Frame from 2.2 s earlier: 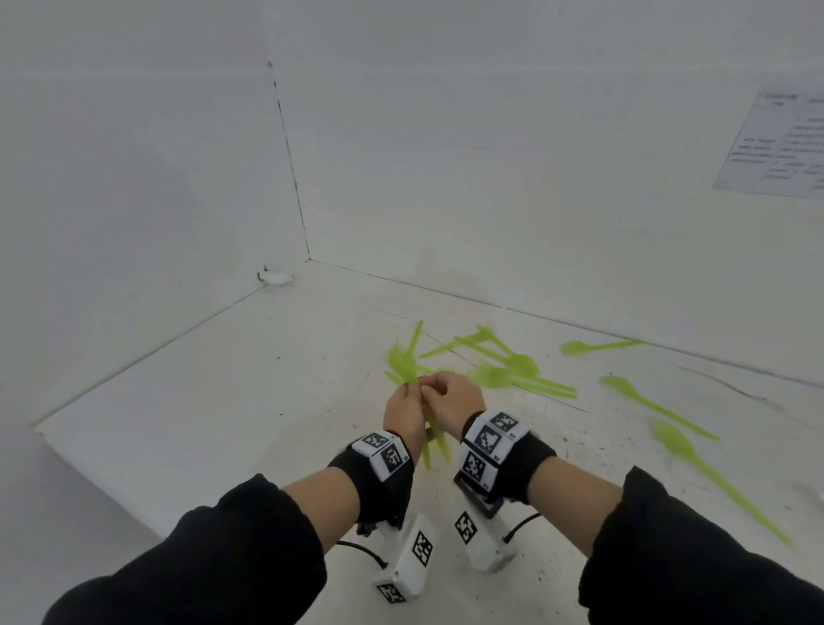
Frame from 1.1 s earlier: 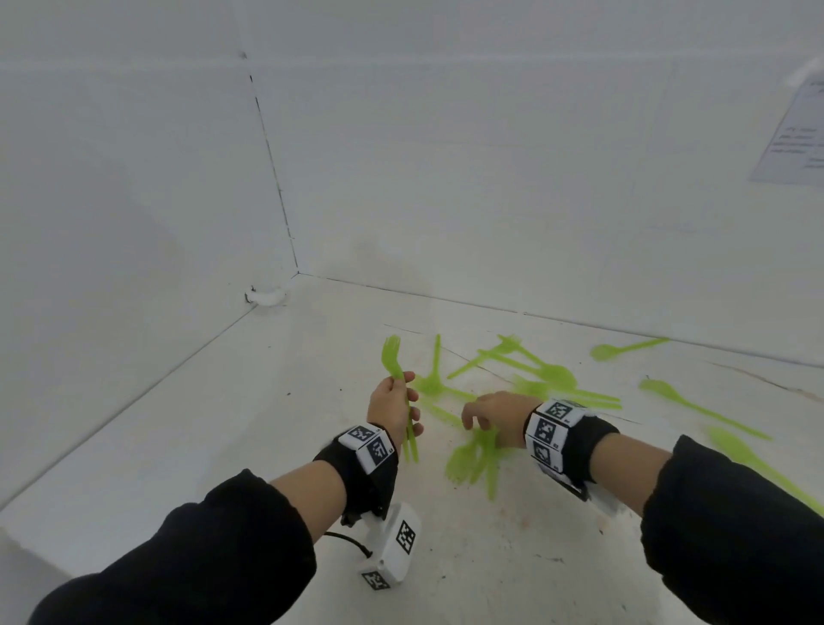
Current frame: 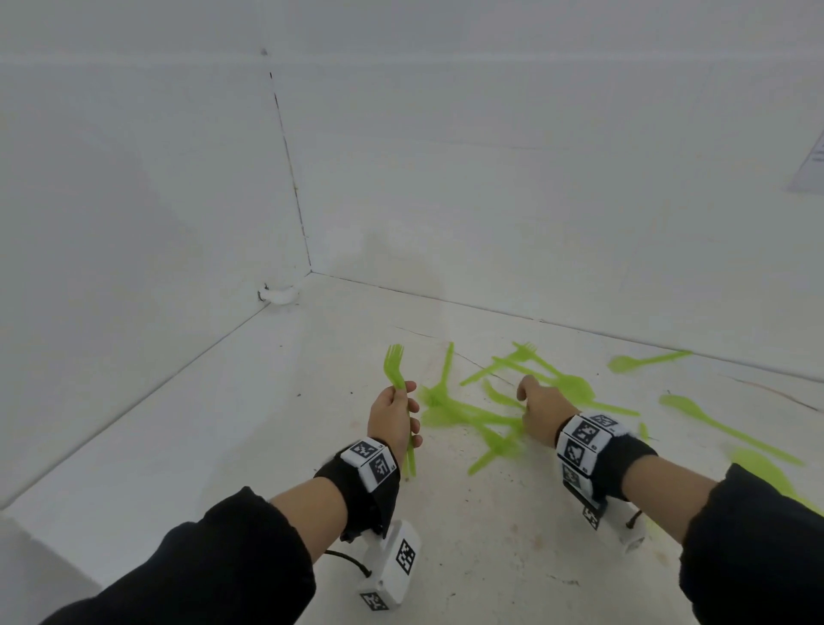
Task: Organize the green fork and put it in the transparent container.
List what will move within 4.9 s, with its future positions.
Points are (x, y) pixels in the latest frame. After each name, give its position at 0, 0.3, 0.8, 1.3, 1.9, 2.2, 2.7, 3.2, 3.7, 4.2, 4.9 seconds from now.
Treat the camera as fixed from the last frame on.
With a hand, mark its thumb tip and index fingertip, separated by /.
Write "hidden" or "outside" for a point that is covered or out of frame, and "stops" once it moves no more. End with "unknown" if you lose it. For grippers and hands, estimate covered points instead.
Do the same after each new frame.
bunch of green plastic forks: (403, 407) (394, 409) (390, 409) (397, 412) (417, 409) (422, 410) (497, 425) (501, 410) (521, 420) (552, 436) (522, 435)
small bunch of green plastic forks: (521, 405) (474, 410) (467, 374) (519, 445) (521, 420) (507, 407) (654, 437) (664, 443) (653, 430) (617, 408) (563, 410)
left hand: (399, 390)/(418, 387) (390, 390)/(408, 388) (386, 390)/(404, 386) (394, 393)/(412, 391) (414, 393)/(432, 390) (420, 395)/(437, 393) (498, 415)/(515, 414) (505, 409)/(501, 419) (523, 424)/(506, 429) (551, 415)/(572, 425) (516, 411)/(539, 408)
right hand: (532, 412)/(520, 400) (454, 427)/(466, 404) (463, 385)/(462, 377) (538, 452)/(487, 432) (497, 418)/(530, 433) (488, 419)/(512, 406) (650, 452)/(639, 422) (644, 449)/(643, 437) (620, 429)/(629, 449) (566, 404)/(584, 407) (518, 403)/(525, 406)

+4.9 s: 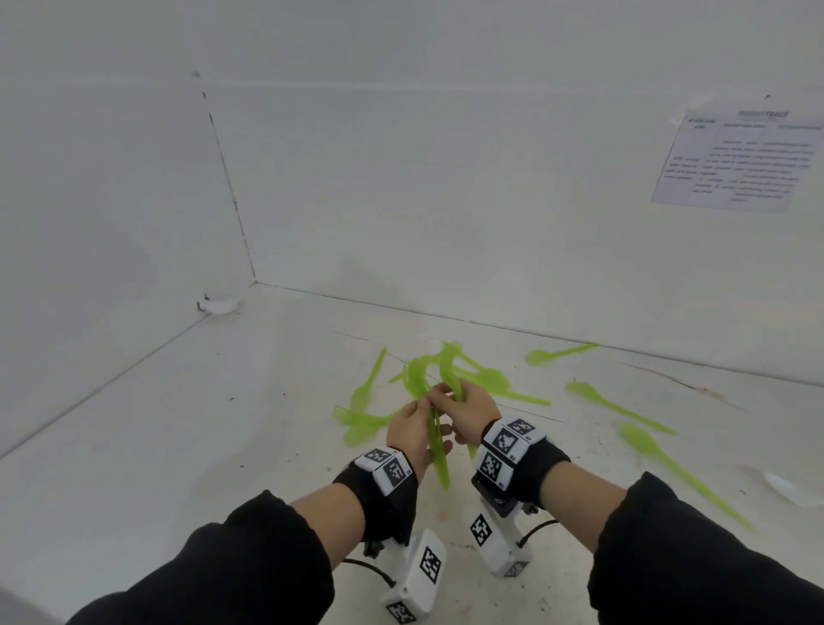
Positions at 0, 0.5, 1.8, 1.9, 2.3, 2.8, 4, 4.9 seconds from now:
bunch of green plastic forks: (430, 420) (402, 418) (393, 415) (394, 417) (392, 415) (395, 418) (294, 417) (346, 415)
green plastic fork: (369, 380) (369, 380) (369, 380) (369, 380) (369, 380) (369, 380) (371, 383) (394, 387)
green plastic fork: (368, 420) (368, 420) (368, 420) (368, 420) (368, 420) (368, 420) (368, 420) (378, 390)
small bunch of green plastic forks: (457, 393) (425, 408) (417, 411) (417, 410) (418, 393) (409, 416) hidden hidden
left hand: (425, 399)/(446, 395) (401, 395)/(417, 398) (391, 399)/(407, 400) (394, 401)/(410, 402) (395, 398)/(406, 396) (395, 401)/(408, 398) (295, 396)/(301, 396) (349, 395)/(354, 398)
right hand: (426, 392)/(433, 393) (413, 398)/(407, 408) (398, 406)/(392, 405) (397, 405)/(395, 405) (406, 389)/(402, 394) (401, 401)/(391, 404) (376, 372)/(370, 375) (370, 393)/(393, 395)

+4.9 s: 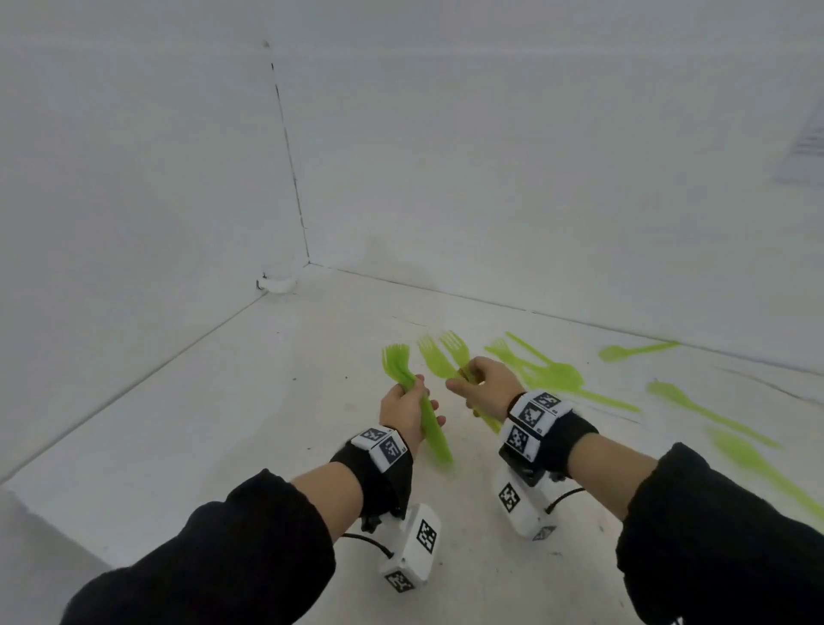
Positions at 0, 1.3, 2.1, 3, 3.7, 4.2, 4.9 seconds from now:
bunch of green plastic forks: (420, 402) (560, 426) (631, 461) (628, 467) (562, 446) (528, 432) (526, 429)
green plastic fork: hidden (602, 398) (602, 398) (602, 398) (573, 386) (572, 355) (572, 309)
left hand: (422, 382)/(429, 385) (558, 405)/(569, 412) (623, 438)/(641, 445) (625, 452)/(644, 448) (559, 422)/(573, 424) (525, 423)/(542, 415) (529, 421)/(534, 406)
right hand: (444, 381)/(469, 385) (571, 413)/(578, 414) (628, 447)/(659, 453) (648, 448)/(633, 431) (582, 389)/(571, 375) (566, 367)/(568, 356) (582, 320)/(568, 315)

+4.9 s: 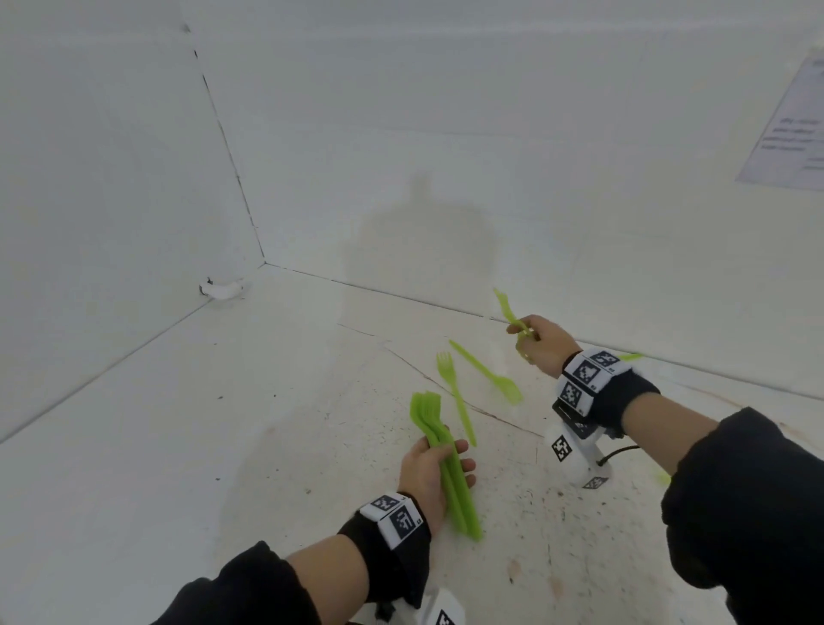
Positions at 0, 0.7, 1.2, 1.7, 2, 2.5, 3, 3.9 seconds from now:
bunch of green plastic forks: (447, 461) (440, 467) (430, 466) (428, 468) (428, 471) (426, 468) (447, 460) (507, 481)
green plastic fork: (457, 397) (457, 397) (457, 397) (457, 397) (444, 392) (464, 392) (464, 446) (523, 466)
green plastic fork: (494, 407) (494, 407) (471, 378) (455, 367) (450, 391) (466, 393) (481, 475) (558, 525)
green plastic fork: (515, 322) (528, 378) (487, 374) hidden hidden hidden hidden hidden
left hand: (451, 452)/(457, 435) (443, 456)/(447, 440) (433, 453)/(441, 437) (430, 456)/(437, 438) (429, 459)/(435, 443) (427, 456)/(434, 443) (453, 437)/(455, 432) (501, 452)/(522, 447)
right hand: (522, 337)/(509, 330) (529, 378)/(498, 376) (466, 387)/(468, 379) (450, 376)/(456, 380) (442, 376)/(456, 382) (461, 393)/(477, 390) (444, 453)/(459, 444) (502, 464)/(521, 473)

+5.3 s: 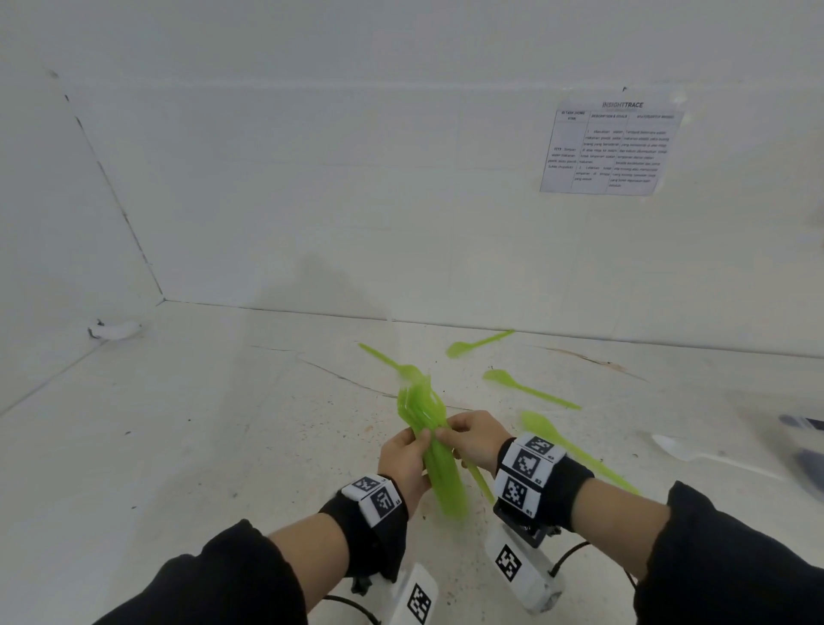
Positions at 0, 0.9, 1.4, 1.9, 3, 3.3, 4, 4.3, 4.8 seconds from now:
bunch of green plastic forks: (434, 448) (450, 455) (458, 459) (457, 459) (442, 447) (430, 441) (407, 425) (411, 429) (406, 432)
green plastic fork: (479, 343) (479, 343) (479, 343) (479, 343) (479, 343) (479, 343) (469, 346) (425, 347) (434, 369)
green plastic fork: (530, 390) (530, 390) (530, 390) (530, 390) (530, 390) (522, 384) (467, 349) (424, 348) (434, 370)
left hand: (427, 434)/(444, 430) (449, 431)/(457, 431) (460, 437)/(471, 434) (456, 433)/(473, 431) (441, 423)/(452, 420) (432, 420)/(437, 415) (411, 411)/(410, 401) (415, 416)/(414, 406) (410, 418)/(409, 408)
right hand: (433, 430)/(434, 441) (447, 437)/(457, 425) (465, 442)/(467, 441) (456, 442)/(452, 437) (463, 407)/(451, 407) (509, 388)/(524, 376) (467, 348)/(466, 343) (420, 358)/(410, 340) (407, 368)/(402, 363)

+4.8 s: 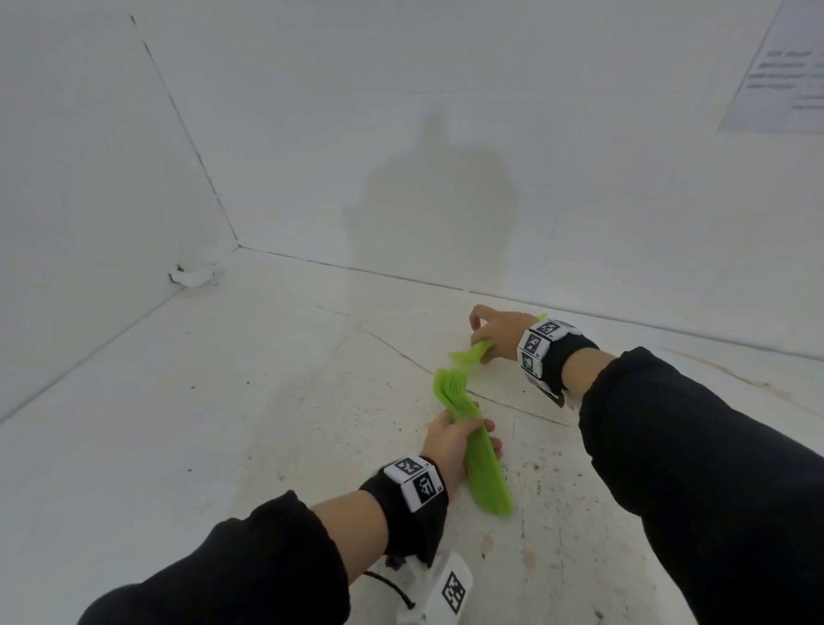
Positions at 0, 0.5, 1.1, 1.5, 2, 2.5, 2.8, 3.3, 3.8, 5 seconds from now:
bunch of green plastic forks: (474, 441) (489, 441) (535, 493) (538, 513) (594, 536) (756, 618) outside outside outside outside
green plastic fork: (518, 370) (534, 423) (584, 489) (596, 524) hidden hidden hidden hidden hidden hidden
green plastic fork: (518, 373) (535, 427) (584, 491) (597, 527) hidden hidden hidden hidden hidden hidden
green plastic fork: (482, 349) (519, 434) (558, 493) hidden hidden hidden hidden hidden hidden hidden
left hand: (480, 424)/(480, 413) (490, 415)/(497, 411) (543, 467)/(554, 461) (553, 484)/(560, 477) (600, 506)/(607, 499) (751, 578)/(751, 565) (801, 616)/outside outside outside outside
right hand: (482, 356)/(477, 348) (486, 420)/(504, 430) (550, 453)/(541, 470) (558, 487)/(553, 489) (615, 510)/(620, 496) (768, 583)/(791, 589) outside/(808, 597) outside outside outside

